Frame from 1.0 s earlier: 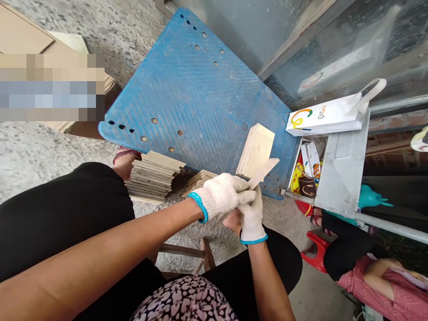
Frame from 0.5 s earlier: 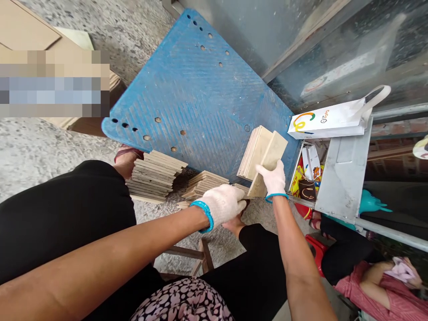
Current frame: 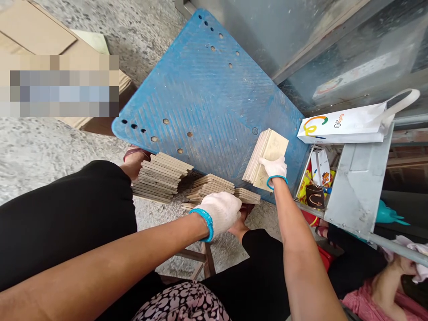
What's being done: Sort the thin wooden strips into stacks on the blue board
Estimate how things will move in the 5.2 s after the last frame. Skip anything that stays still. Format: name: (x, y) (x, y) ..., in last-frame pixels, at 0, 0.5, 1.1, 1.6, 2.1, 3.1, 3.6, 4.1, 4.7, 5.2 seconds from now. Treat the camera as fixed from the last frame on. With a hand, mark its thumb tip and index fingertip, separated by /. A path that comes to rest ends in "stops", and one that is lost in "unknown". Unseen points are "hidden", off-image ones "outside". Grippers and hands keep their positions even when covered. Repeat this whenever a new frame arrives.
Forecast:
thin wooden strip: hidden hidden (248, 199) (248, 198) (266, 216) (268, 195) (277, 167) (275, 162) (273, 158) (273, 158)
left hand: (238, 214)/(231, 212) (235, 216)/(229, 214) (235, 217)/(227, 213) (230, 217)/(224, 215) (242, 221)/(239, 219) (256, 215)/(245, 220) (243, 214)/(236, 215) (231, 217)/(226, 217) (231, 218)/(225, 216) (223, 226)/(221, 223)
right hand: (259, 160)/(280, 158) (265, 156)/(279, 158) (242, 202)/(265, 201) (239, 196)/(262, 199) (262, 219)/(297, 214) (237, 217)/(268, 194) (269, 167)/(285, 163) unknown

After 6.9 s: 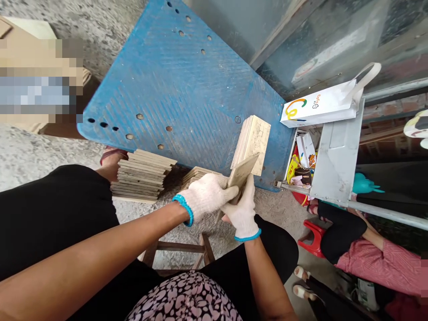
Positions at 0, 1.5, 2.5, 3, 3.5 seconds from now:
thin wooden strip: (242, 175) (256, 144) (260, 147) stops
thin wooden strip: hidden hidden (238, 185) (256, 194) (271, 182)

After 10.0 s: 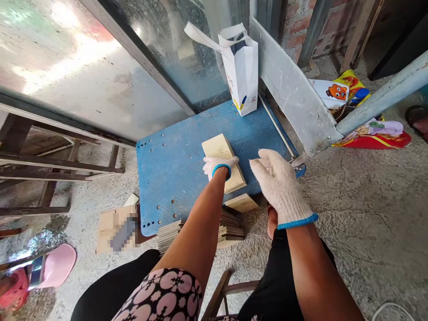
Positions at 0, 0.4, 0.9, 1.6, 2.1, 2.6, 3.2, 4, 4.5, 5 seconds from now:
thin wooden strip: (242, 203) (242, 203) (242, 203) (242, 203) (242, 203) (245, 204) (244, 213) (226, 222) (184, 205) (190, 185)
right hand: (253, 161)/(256, 153) (250, 163)/(257, 155) (242, 165)/(250, 156) (247, 163)/(252, 154) (247, 165)/(252, 156) (246, 165)/(252, 156) (247, 166)/(253, 157) (239, 180)/(244, 173) (223, 192)/(227, 204) (225, 176)/(230, 193)

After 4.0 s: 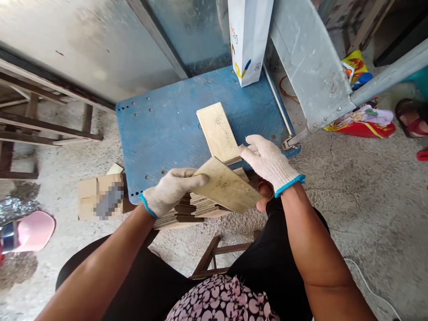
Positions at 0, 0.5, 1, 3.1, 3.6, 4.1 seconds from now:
thin wooden strip: (226, 185) (185, 164) (189, 146) (218, 133) stops
left hand: (209, 181)/(208, 182) (148, 136)/(151, 144) (173, 159)/(187, 160) (206, 135)/(209, 144) (212, 133)/(197, 138) (227, 123)/(194, 115)
right hand: (240, 148)/(244, 143) (223, 158)/(225, 171) (225, 142)/(229, 162) unknown

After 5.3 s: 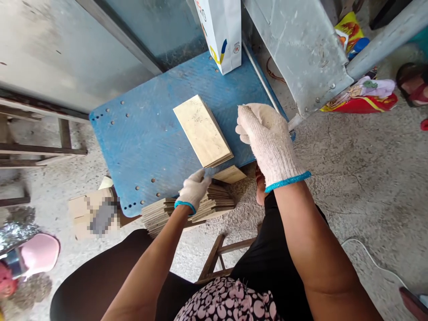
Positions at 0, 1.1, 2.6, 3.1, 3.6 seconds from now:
thin wooden strip: (229, 175) (221, 192) hidden hidden (201, 131)
left hand: (207, 178)/(203, 171) (202, 196)/(202, 197) unknown
right hand: (239, 106)/(236, 114) (227, 139)/(229, 146) (212, 118)/(216, 128) (216, 107)/(225, 121) (220, 106)/(226, 118)

